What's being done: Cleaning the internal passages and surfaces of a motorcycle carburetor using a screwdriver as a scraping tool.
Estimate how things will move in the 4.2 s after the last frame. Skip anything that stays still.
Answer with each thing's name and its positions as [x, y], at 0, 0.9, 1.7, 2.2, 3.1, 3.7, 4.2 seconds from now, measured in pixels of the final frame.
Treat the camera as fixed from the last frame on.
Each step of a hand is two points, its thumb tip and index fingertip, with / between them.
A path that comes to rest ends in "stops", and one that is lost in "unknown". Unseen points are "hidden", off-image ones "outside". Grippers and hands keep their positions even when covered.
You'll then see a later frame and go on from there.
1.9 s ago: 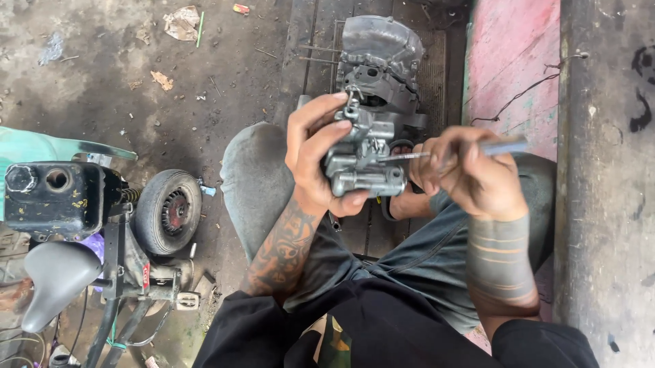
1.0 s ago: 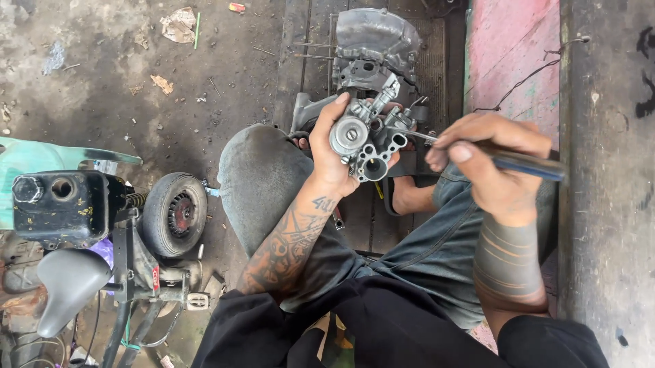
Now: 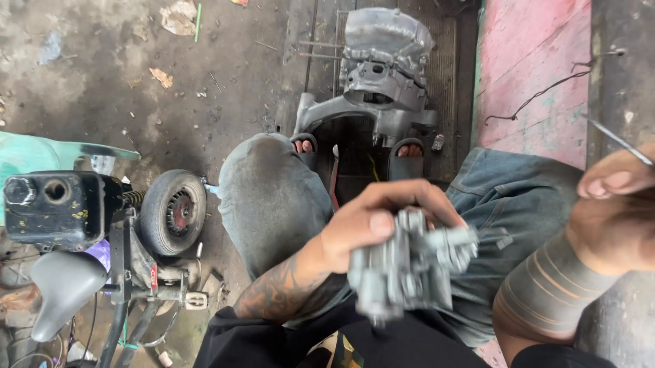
silver motorcycle carburetor: [407, 264] [374, 171] [392, 190] [385, 160] [397, 169] [399, 164] [399, 164]
screwdriver with dark blue handle: [643, 157] [576, 138] [608, 153] [491, 194] [531, 213] [512, 222] [505, 209]
left hand: [386, 226]/[453, 225] [337, 136]/[388, 135] [352, 148]/[407, 150] [355, 122]/[397, 128] [377, 134]/[414, 138] [389, 142]/[405, 125] [387, 143]/[405, 124]
right hand: outside/[613, 190] [613, 140]/[587, 141] [646, 157]/[617, 147] [472, 189]/[465, 180] [522, 211]/[501, 208] [482, 218]/[477, 216] [476, 204]/[476, 205]

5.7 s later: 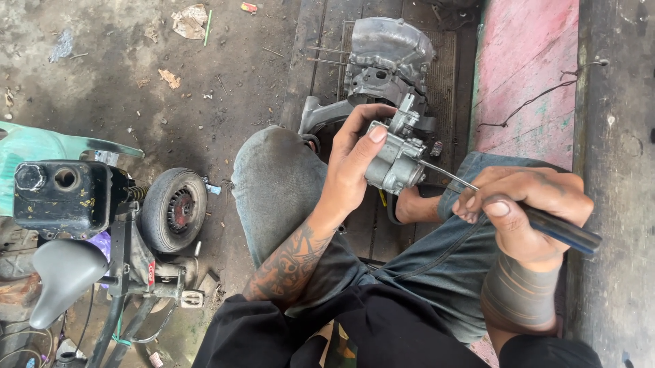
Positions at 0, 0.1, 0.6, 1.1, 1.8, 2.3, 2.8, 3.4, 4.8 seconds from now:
silver motorcycle carburetor: [396, 155] [398, 156] [397, 155] [396, 156] [397, 158] [396, 157] [394, 157] [380, 140] [393, 139]
screwdriver with dark blue handle: [510, 203] [507, 203] [522, 194] [524, 198] [528, 190] [516, 195] [523, 191] [483, 193] [508, 186]
left hand: [381, 135]/[396, 113] [383, 141]/[395, 114] [382, 143]/[391, 111] [379, 143]/[392, 111] [378, 143]/[394, 113] [381, 145]/[391, 113] [381, 146]/[388, 109] [348, 113]/[380, 102] [368, 119]/[384, 106]
right hand: [489, 200]/[486, 206] [482, 198]/[477, 201] [508, 190]/[496, 193] [512, 201]/[502, 204] [515, 185]/[499, 189] [501, 190]/[490, 196] [512, 184]/[499, 193] [459, 192]/[453, 195] [482, 170]/[475, 197]

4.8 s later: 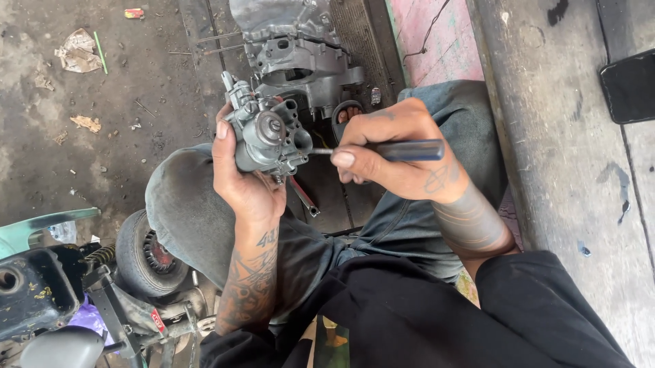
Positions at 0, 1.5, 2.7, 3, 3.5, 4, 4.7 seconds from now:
silver motorcycle carburetor: [266, 135] [267, 127] [280, 127] stops
screwdriver with dark blue handle: [375, 151] [350, 157] [351, 170] [352, 170] [348, 170] [348, 164] [356, 155]
left hand: [221, 129]/[239, 103] [225, 127]/[242, 104] [235, 119]/[273, 101] [234, 119]/[270, 102] [234, 121]/[264, 100] stops
right hand: [337, 148]/[351, 174] [319, 164]/[326, 168] [316, 184]/[304, 168] [311, 180]/[304, 166] [308, 182]/[305, 172] [310, 177]/[302, 166] [319, 166]/[311, 154]

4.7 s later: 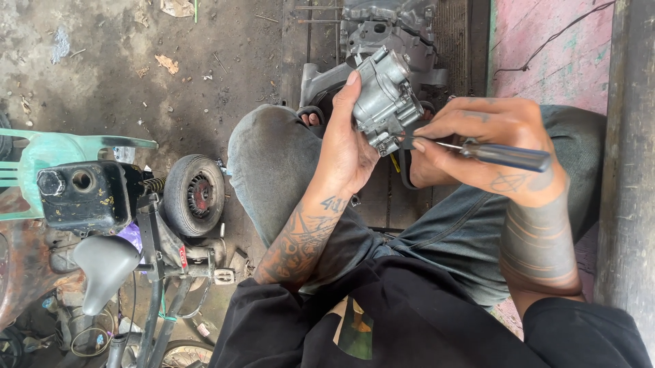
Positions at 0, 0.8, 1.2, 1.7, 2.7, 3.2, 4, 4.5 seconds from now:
screwdriver with dark blue handle: [474, 150] [466, 162] [466, 163] [460, 172] [462, 170] [464, 162] stops
left hand: [349, 84]/[372, 75] [351, 86]/[384, 79] [350, 87]/[385, 79] [350, 87]/[384, 80] [352, 86]/[389, 81] [347, 85]/[385, 75] stops
right hand: [426, 151]/[425, 137] [418, 165]/[418, 152] [421, 167]/[418, 152] [419, 173]/[412, 156] stops

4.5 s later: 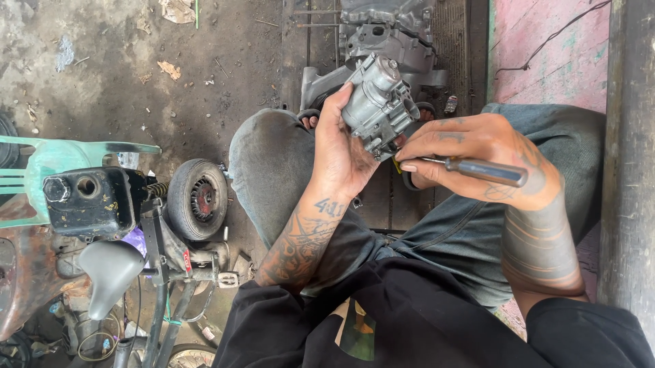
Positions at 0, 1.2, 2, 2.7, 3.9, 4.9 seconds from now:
screwdriver with dark blue handle: [458, 166] [460, 163] [460, 163] [463, 148] [457, 145] [478, 133]
left hand: [344, 91]/[380, 79] [347, 94]/[382, 83] [348, 96]/[381, 83] [346, 95]/[381, 78] [327, 96]/[367, 77] [331, 90]/[375, 74]
right hand: [416, 174]/[407, 160] [414, 171]/[410, 161] [416, 174]/[409, 162] [418, 161]/[416, 150] [409, 161]/[405, 157] [421, 143]/[421, 141]

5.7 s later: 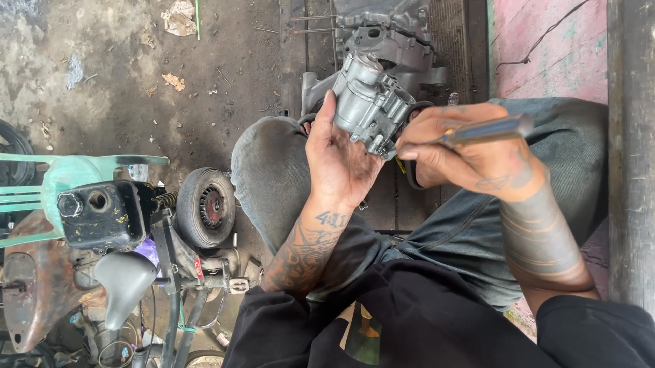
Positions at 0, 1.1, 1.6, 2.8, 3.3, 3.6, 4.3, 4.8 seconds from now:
silver motorcycle carburetor: [372, 105] [376, 105] [375, 104] [379, 111] [388, 115] [390, 118] [389, 118] [394, 121]
screwdriver with dark blue handle: [458, 137] [471, 127] [459, 125] [483, 113] [502, 103] [510, 101] [492, 119] [516, 103]
left hand: [329, 98]/[369, 81] [339, 101]/[373, 81] [343, 103]/[368, 85] [344, 101]/[379, 83] [351, 105]/[386, 88] [352, 107]/[384, 88] [354, 107]/[381, 92] [357, 111]/[385, 95]
right hand: [411, 156]/[409, 151] [414, 133]/[414, 124] [404, 136]/[405, 126] [423, 130]/[421, 125] [434, 117]/[436, 117] [438, 121]/[442, 112] [432, 143]/[433, 133] [445, 130]/[446, 122]

